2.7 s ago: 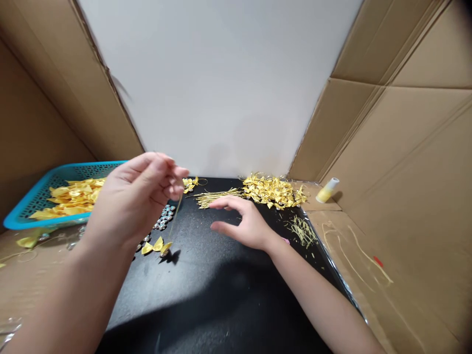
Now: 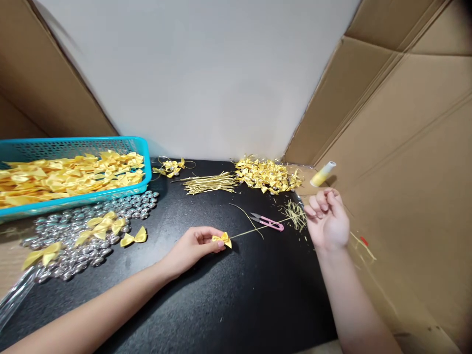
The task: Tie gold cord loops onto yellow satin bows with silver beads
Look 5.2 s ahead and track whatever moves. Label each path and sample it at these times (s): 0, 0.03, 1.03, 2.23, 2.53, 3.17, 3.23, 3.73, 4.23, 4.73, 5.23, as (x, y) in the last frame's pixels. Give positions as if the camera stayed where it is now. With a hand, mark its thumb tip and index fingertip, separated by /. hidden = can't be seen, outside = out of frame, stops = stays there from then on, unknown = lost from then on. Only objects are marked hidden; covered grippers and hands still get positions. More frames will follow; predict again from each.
yellow satin bow: (223, 240) (223, 240) (220, 235) (225, 197) (219, 161) (213, 167) (213, 167) (219, 163) stops
thin gold cord: (264, 227) (264, 227) (256, 229) (264, 178) (265, 151) (224, 188) (223, 188) (221, 189) (220, 190) (216, 181) (216, 178)
left hand: (228, 245)/(227, 242) (228, 244)/(228, 242) (221, 234)/(223, 230) (230, 198)/(225, 194) (223, 168)/(220, 162) (212, 166)/(209, 160) (213, 166)/(207, 161) (213, 163)/(211, 168) (216, 166)/(212, 168) (217, 166)/(212, 172) (217, 168)/(211, 172)
right hand: (325, 191)/(329, 195) (325, 191)/(328, 195) (304, 199)/(306, 204) unknown

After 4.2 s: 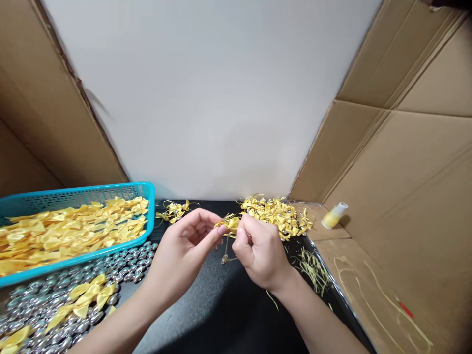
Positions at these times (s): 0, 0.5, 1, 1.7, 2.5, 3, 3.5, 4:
thin gold cord: (231, 259) (227, 247) stops
left hand: (227, 227)/(222, 228) (228, 228)/(222, 232) (228, 231)/(221, 234) (225, 231)/(220, 234) (221, 233)/(221, 235) (218, 235)/(220, 237) (215, 240)/(219, 240) (215, 239)/(218, 239)
right hand: (239, 231)/(247, 247) (239, 231)/(247, 247) (240, 232)/(243, 249) (240, 231)/(242, 250) (240, 231)/(240, 249) (238, 231)/(235, 250) (242, 235)/(240, 252) (241, 234)/(239, 253)

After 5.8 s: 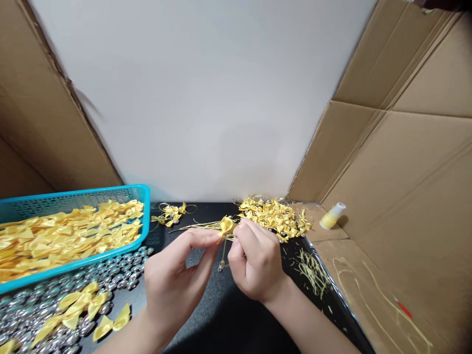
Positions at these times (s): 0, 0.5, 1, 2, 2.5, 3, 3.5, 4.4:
yellow satin bow: (226, 227) (221, 224) (223, 228) (233, 238) (230, 238) (242, 255) (247, 251) (266, 294)
thin gold cord: (224, 251) (223, 255) (229, 258) (233, 276) (228, 258) (250, 234) (254, 234) (270, 251)
silver bead: (221, 265) (213, 256) (220, 257) (232, 263) (230, 267) (239, 287) (244, 273) hidden
left hand: (214, 243)/(216, 245) (209, 239)/(212, 241) (214, 244)/(221, 250) (220, 240)/(220, 246) (223, 240)/(224, 247) (236, 254)/(240, 250) (243, 255)/(244, 261) (264, 292)/(267, 298)
right hand: (239, 239)/(235, 258) (236, 235)/(230, 248) (233, 237)/(224, 246) (228, 247)/(235, 243) (227, 232)/(229, 233) (264, 192)/(264, 194) (268, 195)/(269, 192) (283, 188)/(281, 185)

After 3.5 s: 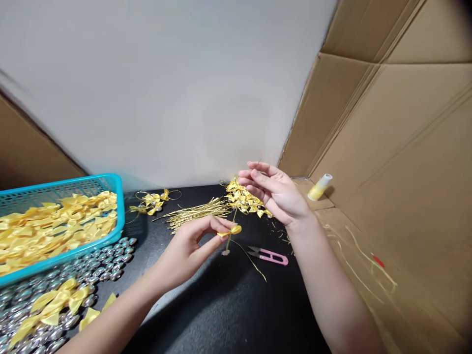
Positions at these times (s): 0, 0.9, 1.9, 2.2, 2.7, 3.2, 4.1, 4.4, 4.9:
yellow satin bow: (230, 231) (254, 267) (251, 268) (250, 268) (250, 273) (251, 278) (250, 265) (252, 265) (254, 266)
thin gold cord: (235, 213) (254, 228) (254, 230) (254, 231) (256, 234) (257, 235) (253, 228) (255, 227) (260, 231)
silver bead: (226, 253) hidden (253, 273) (251, 271) (249, 275) (249, 278) (249, 266) (252, 266) (253, 265)
left hand: (226, 235)/(227, 241) (251, 266)/(254, 271) (256, 279)/(255, 272) (256, 283)/(254, 273) (256, 286)/(254, 282) (256, 292)/(258, 286) (254, 278)/(256, 269) (256, 280)/(256, 263) (256, 279)/(259, 263)
right hand: (247, 171)/(249, 167) (268, 164)/(266, 161) (272, 165)/(268, 160) (272, 165)/(268, 160) (273, 165)/(271, 159) (278, 164)/(275, 160) (269, 168)/(270, 162) (271, 167)/(270, 166) (270, 171)/(270, 171)

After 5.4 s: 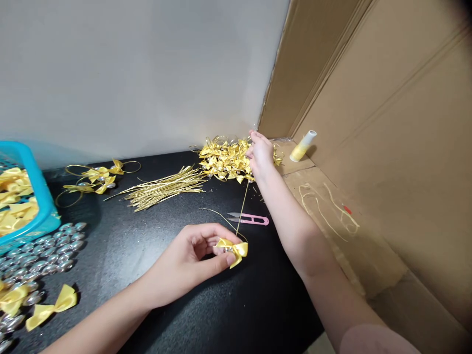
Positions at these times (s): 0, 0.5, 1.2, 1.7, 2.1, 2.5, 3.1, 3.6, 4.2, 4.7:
yellow satin bow: (232, 250) (223, 232) (212, 249) (201, 291) (211, 297) (216, 304) (205, 309) stops
thin gold cord: (243, 205) (239, 198) (222, 204) (197, 233) (197, 242) (188, 233) stops
silver bead: (228, 251) hidden hidden hidden hidden hidden (208, 312) stops
pink thread snips: (250, 218) (250, 218) (250, 218) (250, 218) hidden hidden hidden (248, 216) (225, 246) (222, 248)
gold twist tie: (223, 218) (223, 218) (223, 218) (223, 218) (223, 218) (234, 232) (212, 265) (194, 311) (191, 302) (190, 317)
left hand: (239, 258)/(241, 253) (227, 239)/(223, 237) (206, 254)/(213, 251) (180, 314)/(205, 289) (207, 327)/(214, 296) (215, 321)/(226, 290) (208, 239)/(210, 246) (210, 252)/(211, 258) (210, 258)/(210, 274) (212, 259)/(212, 275)
right hand: (251, 132)/(249, 129) (259, 117)/(255, 114) (236, 130)/(235, 131) (184, 169)/(183, 170) (172, 188)/(180, 185) (215, 217)/(220, 219) (222, 239)/(224, 236) (249, 221)/(248, 219) (226, 250)/(226, 256) (227, 250)/(231, 259)

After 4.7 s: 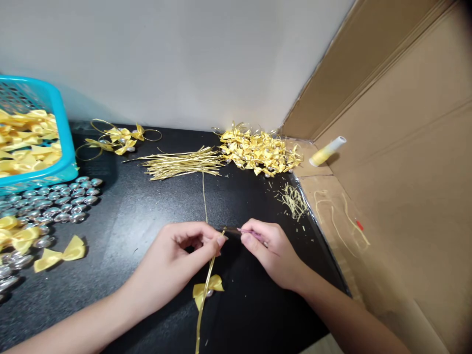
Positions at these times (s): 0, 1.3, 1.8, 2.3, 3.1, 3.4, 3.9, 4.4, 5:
pink thread snips: (239, 232) (271, 232) (279, 217) (249, 230) (247, 231) (252, 229) (247, 232) (255, 223) (252, 207)
gold twist tie: (204, 293) (233, 237) (231, 232) (228, 227) (230, 232) (230, 231) (230, 231) (230, 231) (210, 221)
left hand: (227, 241)/(223, 257) (229, 232)/(222, 246) (227, 241)/(228, 255) (225, 236)/(228, 239) (228, 243)/(229, 249) (226, 242)/(228, 249) (226, 243)/(229, 248) (228, 243)/(227, 250) (209, 212)/(212, 216)
right hand: (240, 236)/(242, 247) (241, 243)/(261, 248) (278, 215)/(267, 231) (247, 234)/(250, 249) (245, 236)/(249, 250) (250, 232)/(251, 249) (246, 237)/(250, 250) (254, 226)/(250, 234) (251, 210)/(246, 203)

